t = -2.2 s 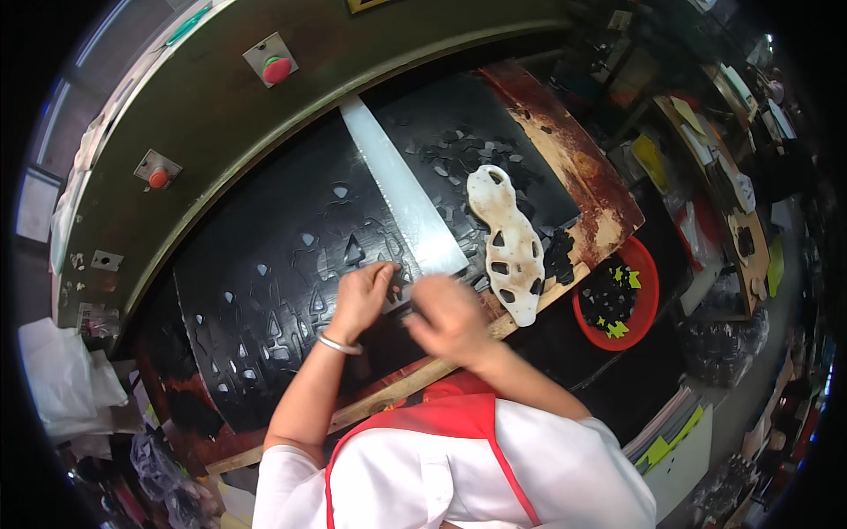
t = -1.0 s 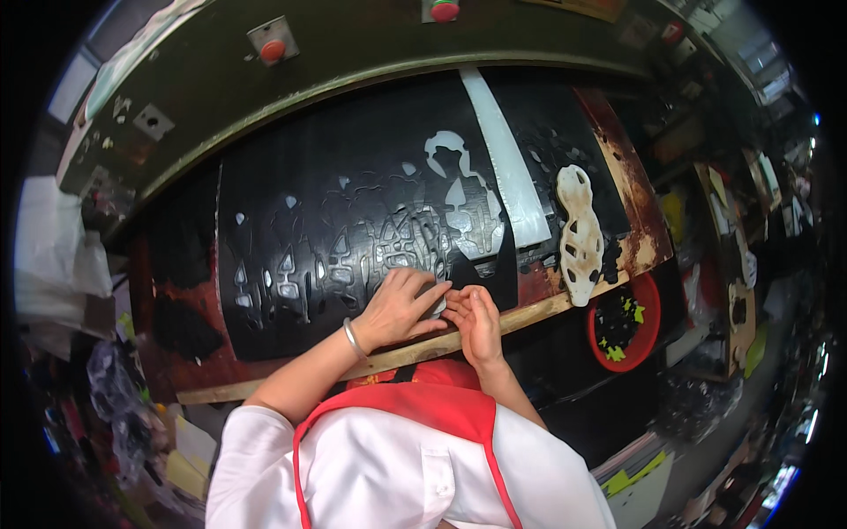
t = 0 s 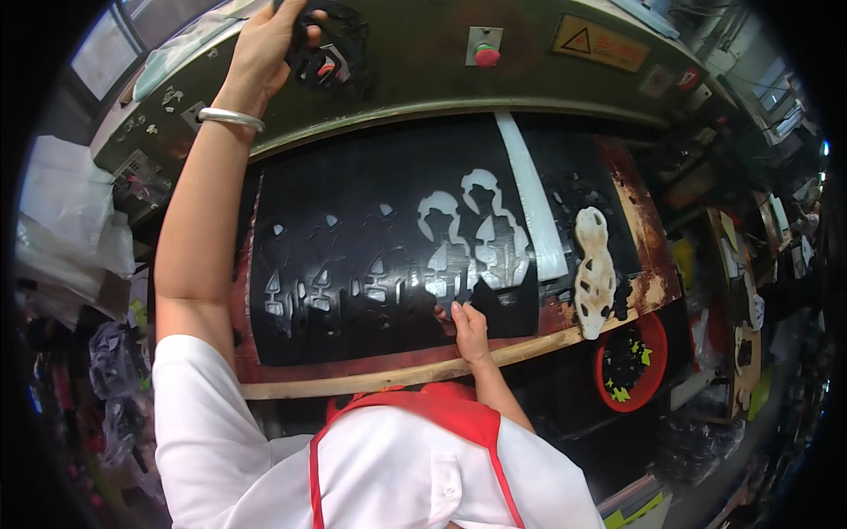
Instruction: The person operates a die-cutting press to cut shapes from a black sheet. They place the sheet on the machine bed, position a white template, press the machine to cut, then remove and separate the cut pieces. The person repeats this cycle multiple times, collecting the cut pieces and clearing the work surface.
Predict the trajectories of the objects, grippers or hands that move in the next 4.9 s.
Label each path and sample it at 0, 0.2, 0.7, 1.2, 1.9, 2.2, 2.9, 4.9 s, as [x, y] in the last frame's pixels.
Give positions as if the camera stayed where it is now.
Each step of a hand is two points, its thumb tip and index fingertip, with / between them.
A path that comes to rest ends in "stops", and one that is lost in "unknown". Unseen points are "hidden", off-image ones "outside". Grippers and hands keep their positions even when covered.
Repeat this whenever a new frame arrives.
large black sheet: [390, 238] [388, 247] [382, 241] [390, 238] [374, 248] [372, 245] [384, 244] [398, 237]
bunch of black cut pieces: [324, 50] [352, 206] [380, 260] [271, 47] [320, 282] [333, 284] [319, 274] [119, 233]
left hand: outside/[311, 4] [367, 180]/[375, 169] [357, 224]/[372, 236] [181, 11]/[195, 10] [342, 334]/[350, 320] [342, 318]/[350, 313] [324, 280]/[338, 278] [42, 225]/[59, 208]
right hand: [453, 303]/[442, 315] [428, 325]/[423, 326] [409, 322]/[428, 332] [418, 315]/[427, 320] [383, 340]/[386, 345] [367, 327]/[373, 348] [337, 309]/[361, 332] [331, 337]/[345, 340]

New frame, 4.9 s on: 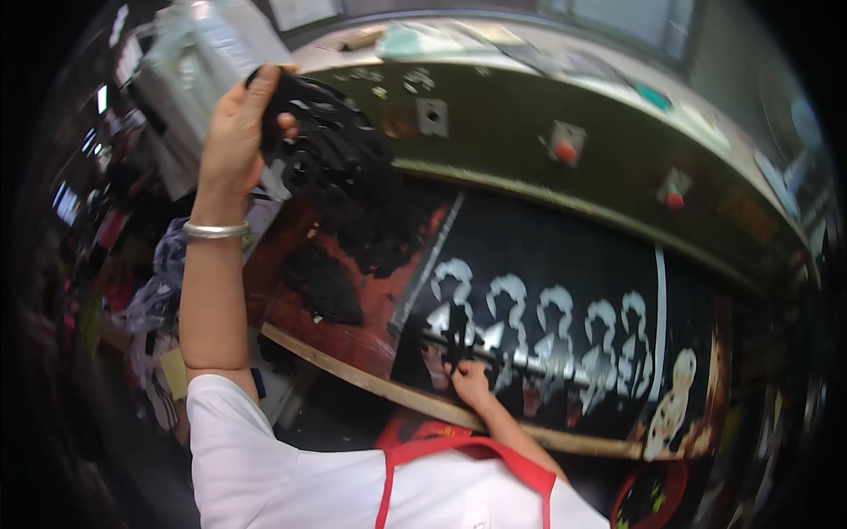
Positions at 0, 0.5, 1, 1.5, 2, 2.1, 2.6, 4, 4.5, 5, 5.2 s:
white cutting die template: [672, 403] [672, 403] [672, 403] [672, 403] [672, 403] [674, 402] [665, 402] [494, 285] [490, 260] stops
large black sheet: [543, 311] [527, 295] [527, 295] [543, 304] [560, 310] [542, 302] [532, 314] [543, 298] [551, 288] [546, 269] [540, 276]
bunch of black cut pieces: [337, 159] [293, 238] [337, 291] [381, 202] stops
red-brown wooden sliding press bed: [496, 311] [496, 311] [496, 311] [496, 311] [496, 311] [496, 311] [496, 311] [496, 311] [489, 261] [510, 245] [497, 242]
left hand: [271, 75]/[297, 81] [258, 182]/[257, 177] [360, 321]/[361, 299] [413, 355]/[404, 337] [375, 322]/[376, 321] [398, 290]/[396, 291] [409, 283]/[399, 270] [441, 303]/[437, 285] [448, 258]/[448, 244] [452, 249]/[441, 252] [455, 243]/[444, 245]
right hand: [443, 364]/[450, 373] [494, 420]/[490, 392] [550, 396]/[550, 375] [645, 411]/[653, 409] [637, 439]/[632, 448] [645, 432]/[656, 434] [644, 434]/[677, 416] [467, 311]/[494, 271] [533, 303]/[560, 270] [660, 205]/[699, 218] [666, 244]/[697, 240]

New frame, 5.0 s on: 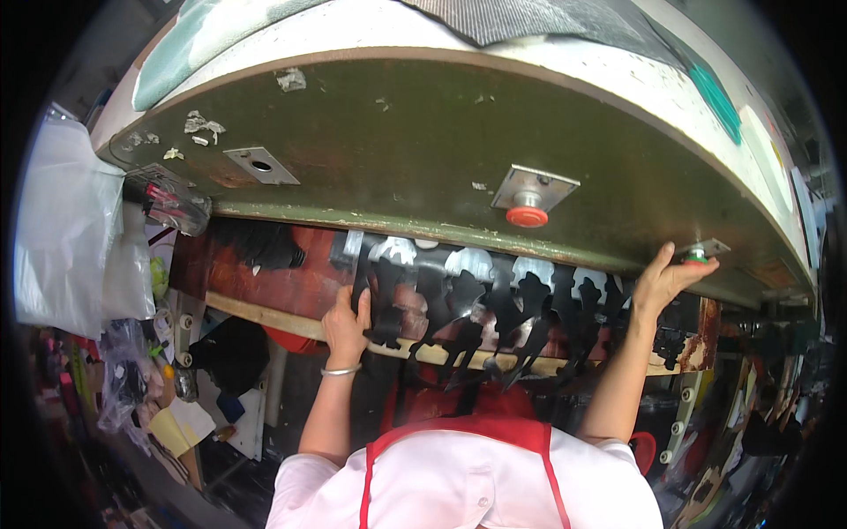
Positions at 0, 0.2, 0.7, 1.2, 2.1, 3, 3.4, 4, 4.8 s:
white cutting die template: [426, 243] [426, 243] [426, 243] [433, 261] [481, 274] [466, 244] [466, 244] [487, 316] [527, 293]
large black sheet: [496, 291] [489, 304] [501, 295] [493, 333] [483, 346] [503, 299] [496, 313] [478, 350] [482, 334]
red-brown wooden sliding press bed: [443, 284] [424, 287] [373, 290] [409, 328] [428, 329] [477, 291] [472, 309] [424, 356] [456, 337]
left hand: [368, 295]/[357, 296] [370, 288]/[358, 288] [379, 315]/[370, 318] [367, 395]/[362, 397] [353, 399]/[350, 397] [353, 287]/[349, 297] [343, 332]/[342, 339] [339, 418]/[344, 422] [340, 387]/[344, 395]
right hand: [668, 238]/[715, 263] [661, 272]/[702, 276] [652, 331]/[657, 332] [401, 351]/[429, 297] [448, 351]/[498, 302] [646, 313]/[646, 319] [633, 364]/[635, 363] [471, 400]/[516, 337] [505, 341]/[555, 298]

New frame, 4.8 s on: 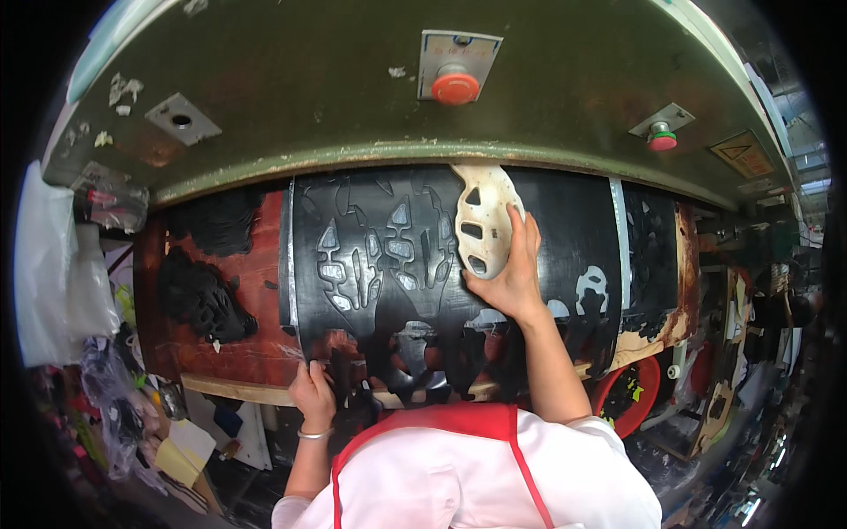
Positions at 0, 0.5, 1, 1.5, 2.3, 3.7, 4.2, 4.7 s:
white cutting die template: [487, 214] [483, 172] [483, 172] [484, 217] [589, 282] [515, 196] [515, 196] [586, 270]
large black sheet: [450, 271] [446, 231] [463, 239] [456, 273] [441, 296] [464, 227] [447, 265] [440, 283]
red-brown wooden sliding press bed: [417, 271] [430, 217] [446, 232] [436, 272] [437, 306] [464, 221] [473, 266] [476, 295]
left hand: [313, 361]/[321, 370] [295, 255]/[299, 267] [290, 261]/[293, 271] [307, 345]/[316, 354] [312, 399]/[315, 400] [282, 248]/[281, 268] [280, 325]/[292, 342] [298, 402]/[309, 407]
right hand: [474, 269]/[518, 209] [616, 134]/[675, 154] [611, 247]/[605, 260] [472, 281]/[514, 219] [571, 352]/[612, 308] [599, 232]/[595, 241] [547, 278]/[589, 236] [595, 341]/[622, 283]

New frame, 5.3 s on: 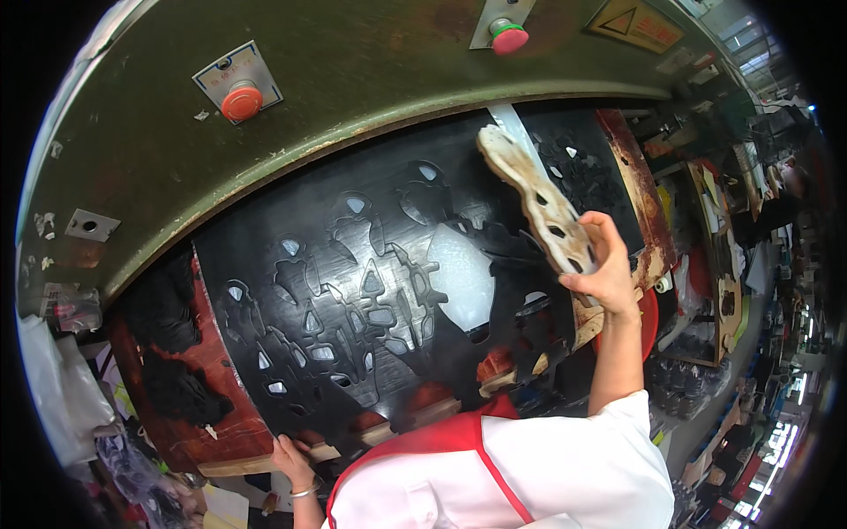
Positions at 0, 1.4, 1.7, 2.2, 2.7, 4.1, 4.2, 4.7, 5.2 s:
white cutting die template: [540, 205] [458, 127] [458, 127] [458, 127] [487, 172] [624, 270] stops
large black sheet: [377, 278] [355, 254] [355, 248] [364, 232] [366, 270] [405, 328] [413, 328] [418, 292] [431, 305]
bunch of black cut pieces: hidden hidden hidden hidden hidden [472, 50] [510, 189] [504, 234] [458, 276]
red-brown wooden sliding press bed: [390, 278] [389, 254] [389, 256] [383, 229] [385, 253] stops
left hand: [280, 434]/[294, 437] [228, 340]/[244, 352] [209, 313]/[223, 328] [214, 322]/[223, 330] [225, 377]/[213, 371] outside [540, 94]/[517, 119] [474, 205]/[481, 211] [448, 234]/[475, 208]
right hand: [561, 281]/[578, 219] [464, 62]/[548, 41] [468, 87]/[542, 61] [516, 194]/[515, 204] [479, 243]/[509, 176] [552, 368]/[555, 365] [567, 345]/[561, 349] [552, 276]/[548, 291] [541, 370]/[546, 371]

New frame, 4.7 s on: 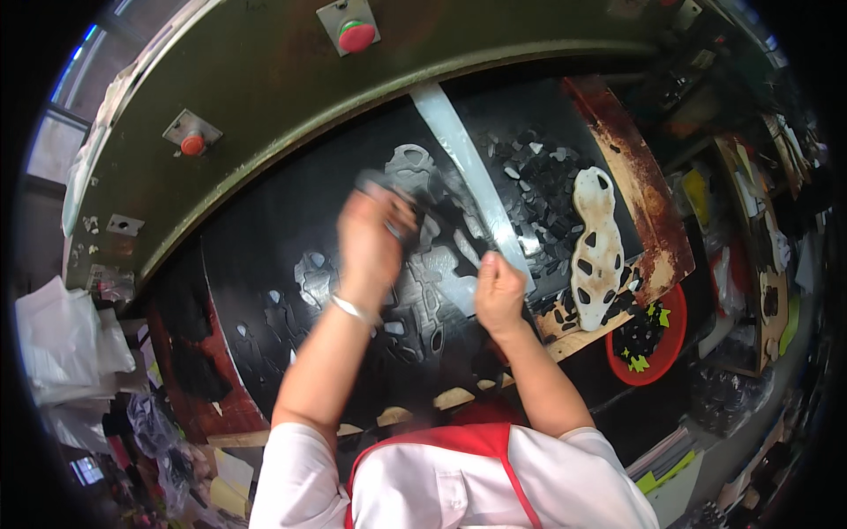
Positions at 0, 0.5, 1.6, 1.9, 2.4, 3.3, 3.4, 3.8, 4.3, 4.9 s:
large black sheet: [351, 271] [373, 285] [345, 305] [352, 284] [354, 274] [351, 296] [345, 300] [341, 292] [338, 301] [312, 308]
bunch of black cut pieces: [417, 212] [299, 241] [296, 333] [349, 330] [341, 326] [300, 364] [298, 365] [286, 355] [271, 365] [256, 375]
left hand: [378, 187]/[388, 192] [286, 209]/[296, 185] [228, 245]/[224, 219] [392, 403]/[390, 392] [358, 342]/[364, 333] [351, 431]/[344, 424] [335, 414]/[329, 403] [285, 367]/[296, 363] [57, 330]/[67, 313] [283, 418]/[284, 409]
right hand: [479, 253]/[482, 271] [472, 358]/[490, 362] [432, 382]/[442, 370] [407, 334]/[414, 378] [369, 368]/[380, 380] [358, 401]/[346, 360] [356, 405]/[348, 363] [329, 398]/[341, 409] [325, 420]/[339, 416] [313, 429]/[326, 435]

